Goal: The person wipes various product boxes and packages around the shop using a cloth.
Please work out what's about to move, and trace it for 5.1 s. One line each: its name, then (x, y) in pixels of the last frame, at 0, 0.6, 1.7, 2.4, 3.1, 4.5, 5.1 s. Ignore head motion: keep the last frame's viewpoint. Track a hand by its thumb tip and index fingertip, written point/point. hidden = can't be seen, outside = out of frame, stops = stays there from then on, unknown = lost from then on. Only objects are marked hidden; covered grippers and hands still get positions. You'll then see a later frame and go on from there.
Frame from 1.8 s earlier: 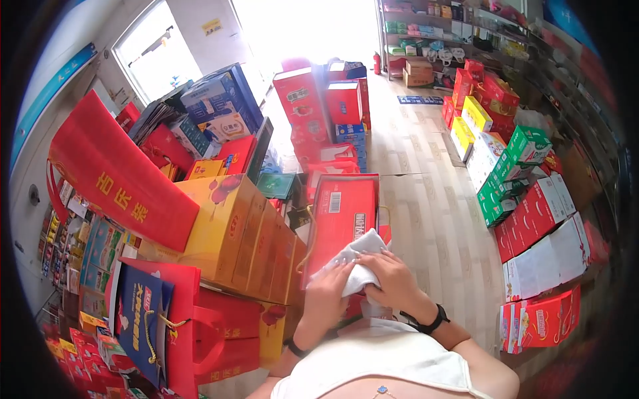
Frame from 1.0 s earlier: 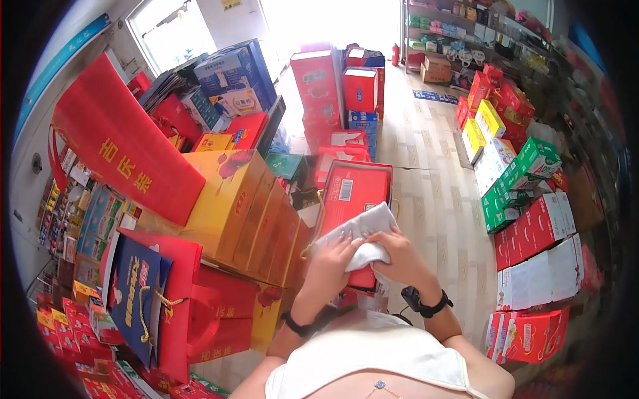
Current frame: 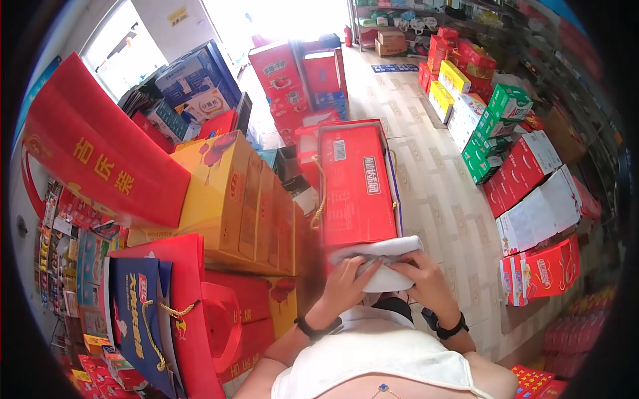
white cleaning cloth: (379, 262) (380, 261) (379, 251) (372, 259) (369, 258) (344, 260) (336, 257)
left hand: (362, 280)/(379, 260) (374, 280)/(379, 262) (359, 261)/(354, 268) (347, 266)/(343, 271) (347, 267)/(346, 265) (327, 243)/(327, 242) (315, 237)/(319, 239)
right hand: (402, 282)/(394, 266) (394, 278)/(389, 257) (400, 247)/(397, 235) (388, 261)/(387, 257) (387, 260)/(385, 254) (350, 265)/(349, 260) (352, 257)/(348, 266)

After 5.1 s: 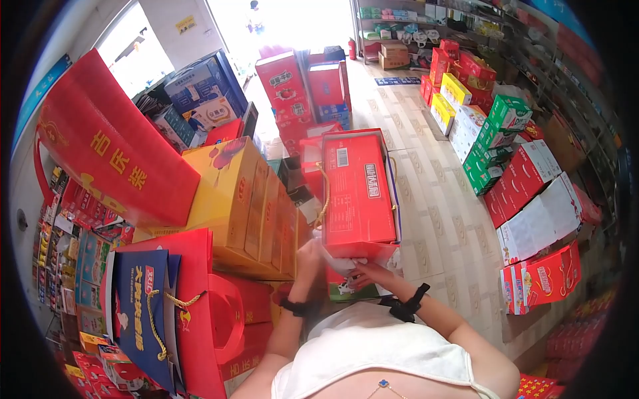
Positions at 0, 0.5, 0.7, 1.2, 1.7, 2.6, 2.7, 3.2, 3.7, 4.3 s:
white cleaning cloth: (337, 261) (354, 229) (363, 224) (389, 231) (374, 219) (382, 223) (383, 222) (382, 222) (383, 223) (378, 224)
left hand: (317, 241)/(321, 243) (344, 246)/(348, 225) (374, 244)/(370, 217) (410, 271)/(413, 231) (389, 259)/(402, 233) (388, 256)/(402, 237) (389, 256)/(403, 236) (385, 255)/(400, 239) (381, 257)/(398, 242) (401, 253)/(411, 234)
right hand: (353, 262)/(349, 271) (375, 253)/(359, 260) (404, 251)/(384, 261) (441, 261)/(423, 262) (409, 230)/(398, 228) (330, 338)/(320, 337) (302, 348)/(294, 351) (290, 372)/(288, 383) (311, 359)/(304, 366) (411, 243)/(411, 234)

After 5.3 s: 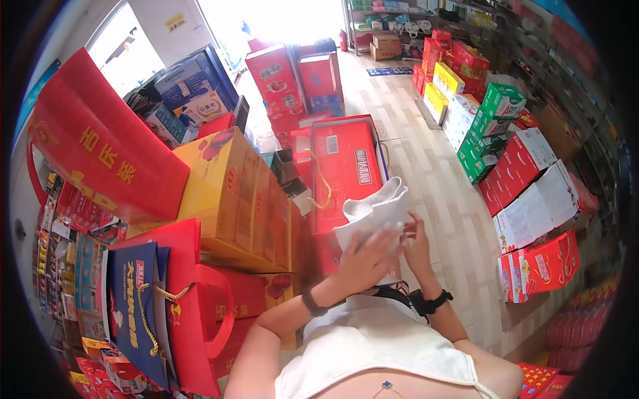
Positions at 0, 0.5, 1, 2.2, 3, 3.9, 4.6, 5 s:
white cleaning cloth: (374, 214) (391, 222) (389, 253) (370, 152) (378, 201) (381, 239) (409, 262) (469, 193)
left hand: (387, 260)/(399, 240) (391, 254)/(379, 222) (394, 243)/(386, 212) (390, 201)/(378, 172) (424, 221)/(419, 198) (357, 237)/(348, 220) (315, 218)/(314, 203) (337, 211)/(328, 186)
right hand: (400, 233)/(403, 216) (395, 234)/(396, 217) (394, 241)/(387, 233) (373, 156)/(371, 139) (391, 212)/(383, 191) (363, 273)/(347, 267) (424, 245)/(421, 241) (479, 182)/(476, 162)

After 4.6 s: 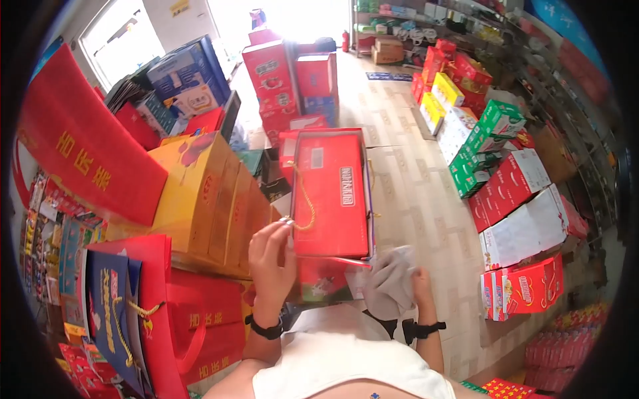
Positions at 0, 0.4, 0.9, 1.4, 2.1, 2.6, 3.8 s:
white cleaning cloth: (389, 282) (460, 230) (282, 202) (300, 168) (309, 184) (311, 181) (306, 174)
left hand: (292, 242)/(292, 228) (317, 234)/(309, 207) (242, 231)/(240, 220) (302, 187)/(281, 152) (306, 214)/(286, 187) (312, 206)/(288, 182) (306, 183)/(303, 170)
right hand: (407, 267)/(404, 262) (472, 220)/(471, 198) (288, 217)/(271, 196) (296, 177)/(288, 163) (298, 194)/(294, 188) (298, 185)/(295, 184) (306, 160)/(294, 162)

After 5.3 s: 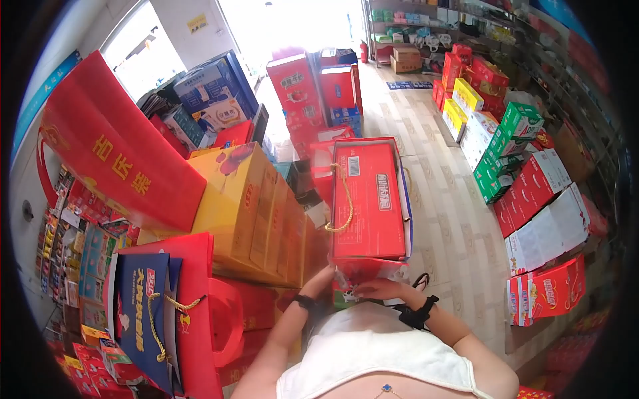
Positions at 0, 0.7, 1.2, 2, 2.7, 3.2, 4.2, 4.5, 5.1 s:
white cleaning cloth: hidden (307, 260) (321, 277) (349, 304) (374, 295) (380, 279) (403, 270) (400, 278) (412, 266)
left hand: (340, 264)/(348, 268) (317, 288)/(319, 279) (313, 290)/(315, 280) (339, 318)/(348, 309) (359, 314)/(366, 296) (352, 272)/(364, 265) (384, 274)/(388, 264) (386, 276)/(388, 269) (393, 276)/(403, 264)
right hand: (360, 297)/(353, 292) (349, 272)/(341, 276) (354, 286)/(348, 286) (378, 312)/(376, 311) (397, 304)/(390, 295) (410, 269)/(403, 258) (421, 243)/(408, 240) (402, 248)/(393, 249) (418, 243)/(414, 233)

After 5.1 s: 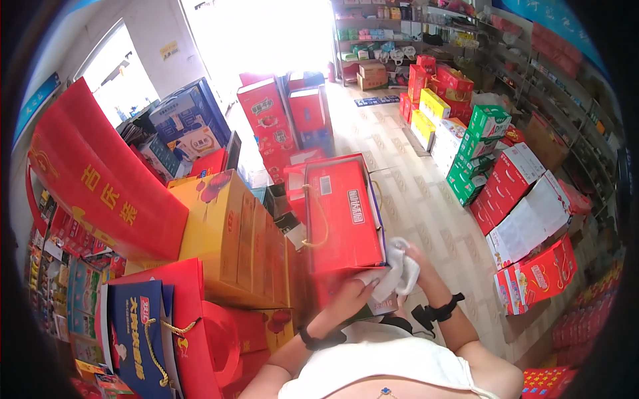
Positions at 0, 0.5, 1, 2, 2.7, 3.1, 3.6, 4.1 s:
white cleaning cloth: (393, 272) (395, 259) (377, 292) (329, 297) (332, 307) (341, 306) stops
left hand: (376, 283)/(384, 271) (394, 296)/(392, 292) (365, 308)/(368, 302) (323, 290)/(325, 284) (319, 292)/(325, 289) (341, 316)/(335, 295) (332, 309)/(330, 293) (333, 303)/(335, 290)
right hand: (396, 250)/(392, 242) (389, 239)/(381, 232) (383, 281)/(377, 278) (344, 293)/(343, 291) (351, 309)/(366, 308) (354, 305)/(366, 305) stops

